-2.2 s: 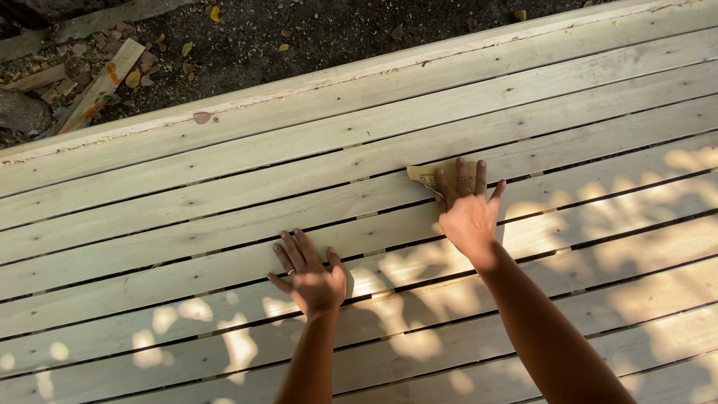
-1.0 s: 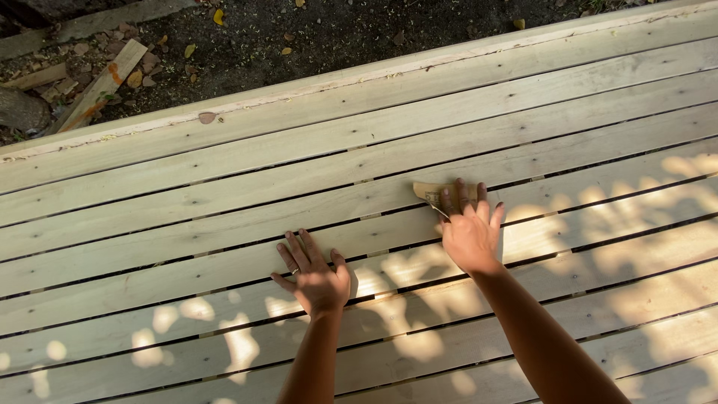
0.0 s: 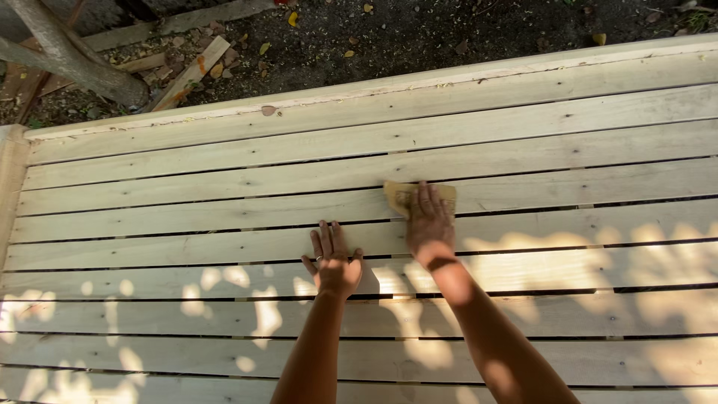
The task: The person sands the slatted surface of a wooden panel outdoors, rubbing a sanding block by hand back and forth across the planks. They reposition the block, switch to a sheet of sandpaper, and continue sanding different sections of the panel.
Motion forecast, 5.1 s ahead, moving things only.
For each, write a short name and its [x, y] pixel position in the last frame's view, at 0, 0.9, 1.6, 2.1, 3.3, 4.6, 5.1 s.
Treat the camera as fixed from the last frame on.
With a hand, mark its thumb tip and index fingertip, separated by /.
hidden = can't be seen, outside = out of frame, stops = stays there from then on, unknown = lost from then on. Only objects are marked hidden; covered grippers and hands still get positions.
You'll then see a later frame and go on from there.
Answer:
tan sandpaper sheet with dark grit side: [417, 199] [348, 151] [245, 224] [387, 230] [323, 238] [343, 235] [274, 249]
left hand: [357, 252]/[333, 224] [340, 130]/[345, 143] [271, 242]/[278, 217] [412, 267]/[420, 236] [349, 247]/[350, 224] [364, 248]/[373, 235] [309, 247]/[312, 231]
right hand: [409, 213]/[414, 186] [377, 152]/[375, 155] [417, 231]/[429, 218] [422, 232]/[437, 216] [400, 228]/[411, 213] [393, 229]/[409, 214] [394, 230]/[408, 213]

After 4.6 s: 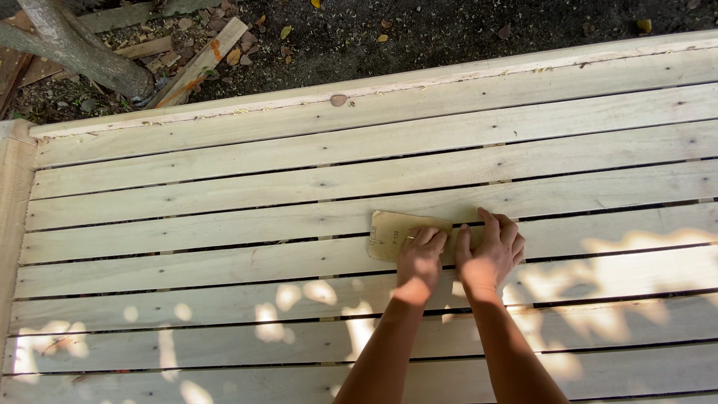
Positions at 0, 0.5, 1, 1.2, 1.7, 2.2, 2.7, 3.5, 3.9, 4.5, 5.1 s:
tan sandpaper sheet with dark grit side: [406, 237] [327, 254] [326, 250] [371, 244] [397, 237] [373, 242] [350, 246] [368, 242] [325, 252] [265, 258] [207, 253]
left hand: [430, 250]/[441, 236] [364, 251]/[367, 233] [360, 250]/[369, 230] [404, 245]/[411, 231] [420, 249]/[432, 235] [405, 246]/[417, 230] [381, 243]/[392, 231] [398, 245]/[408, 231] [363, 243]/[368, 232] [297, 238]/[292, 229] [245, 237]/[236, 215]
right hand: [464, 229]/[481, 211] [464, 230]/[480, 211] [470, 227]/[486, 209] [469, 228]/[485, 210] [469, 230]/[486, 211] [468, 231]/[485, 210] [472, 231]/[487, 210] [468, 232]/[485, 211] [465, 232]/[482, 212] [469, 233]/[484, 213] [481, 234]/[492, 213]

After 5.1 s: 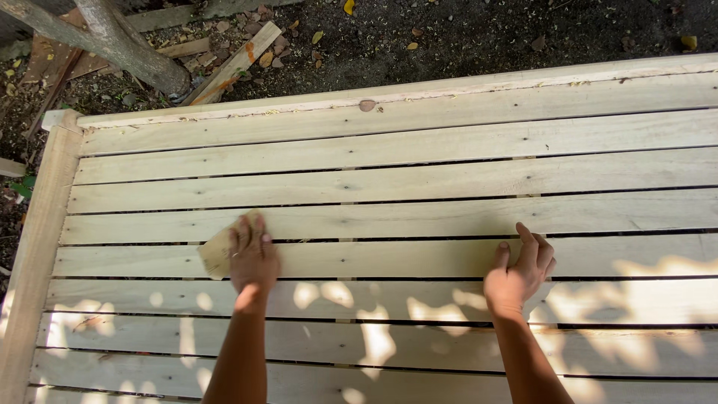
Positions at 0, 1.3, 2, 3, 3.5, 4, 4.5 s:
tan sandpaper sheet with dark grit side: [229, 247] [510, 194] [499, 192] [531, 176] [245, 220] [460, 189] [298, 211]
left hand: [266, 234]/[259, 212] [546, 222]/[555, 195] [541, 220]/[543, 195] [571, 209]/[581, 182] [283, 211]/[278, 194] [494, 208]/[499, 188] [336, 209]/[327, 187]
right hand: [504, 248]/[517, 228] [556, 251]/[586, 237] [545, 246]/[568, 230] [550, 242]/[579, 220] [527, 241]/[559, 216] stops

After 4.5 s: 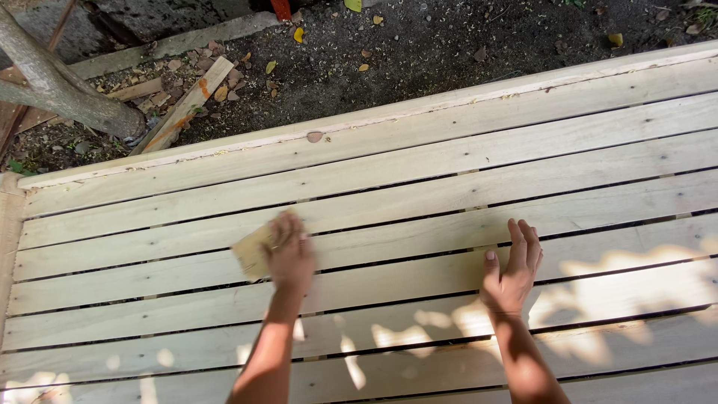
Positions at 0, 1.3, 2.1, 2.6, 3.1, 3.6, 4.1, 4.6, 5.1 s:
tan sandpaper sheet with dark grit side: [265, 244] [500, 171] [392, 184] [271, 186] [279, 200] [267, 203] [263, 203] stops
small dry brown leaf: [314, 136] [314, 136] [314, 136] [314, 136] [329, 149] [361, 126] [387, 107] stops
left hand: [304, 237]/[292, 215] [530, 201]/[542, 183] [420, 207]/[427, 186] [300, 195]/[295, 177] [306, 208]/[301, 188] [295, 212]/[289, 192] stops
right hand: [489, 250]/[510, 223] [505, 253]/[536, 232] [413, 227]/[426, 199] [415, 243]/[423, 213] [368, 168]/[341, 165] [371, 135]/[361, 136] [388, 149]/[367, 146] [409, 127]/[392, 120] [418, 113]/[414, 106]

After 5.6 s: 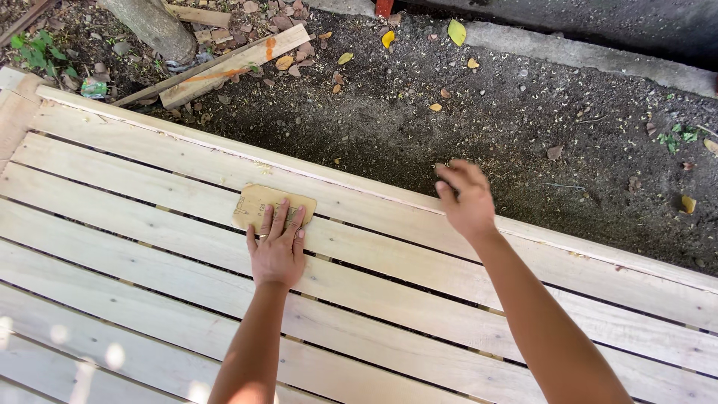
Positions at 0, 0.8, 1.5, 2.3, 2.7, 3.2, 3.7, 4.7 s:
tan sandpaper sheet with dark grit side: [274, 211] [267, 208] [373, 225] [373, 225] [373, 225] [373, 224] [373, 224] [522, 276]
left hand: [299, 231]/[303, 207] [295, 226]/[295, 203] [405, 244]/[407, 219] [406, 246]/[408, 220] [405, 245]/[407, 220] [405, 244]/[407, 219] [406, 244]/[408, 219] [552, 323]/[567, 302]
right hand: [437, 189]/[445, 168] [537, 211]/[542, 203] [541, 259]/[605, 245] [530, 243]/[548, 226] [554, 248]/[553, 241] [520, 259]/[519, 258] [531, 272]/[529, 274] [582, 249]/[588, 232]

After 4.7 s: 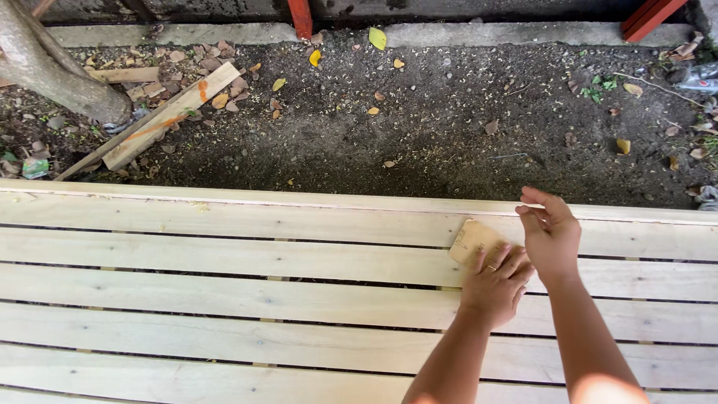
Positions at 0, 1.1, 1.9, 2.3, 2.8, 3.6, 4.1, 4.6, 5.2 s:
tan sandpaper sheet with dark grit side: [485, 249] [313, 223] [377, 220] [138, 216] [358, 192] [352, 236] [235, 215] [508, 228] [358, 264]
left hand: [521, 287]/[529, 263] [336, 241]/[350, 223] [375, 232]/[392, 219] [126, 223]/[128, 231] [215, 203]/[215, 195] [190, 287]/[162, 270] [194, 284]/[169, 267] [194, 285]/[170, 268] [199, 284]/[167, 275]
right hand: [525, 211]/[526, 193] [536, 235]/[529, 224] [546, 229]/[539, 221] [402, 201]/[388, 167] [376, 199]/[356, 184] [355, 259]/[351, 227] [236, 229]/[227, 200] [490, 231]/[517, 213] [357, 292]/[339, 261]

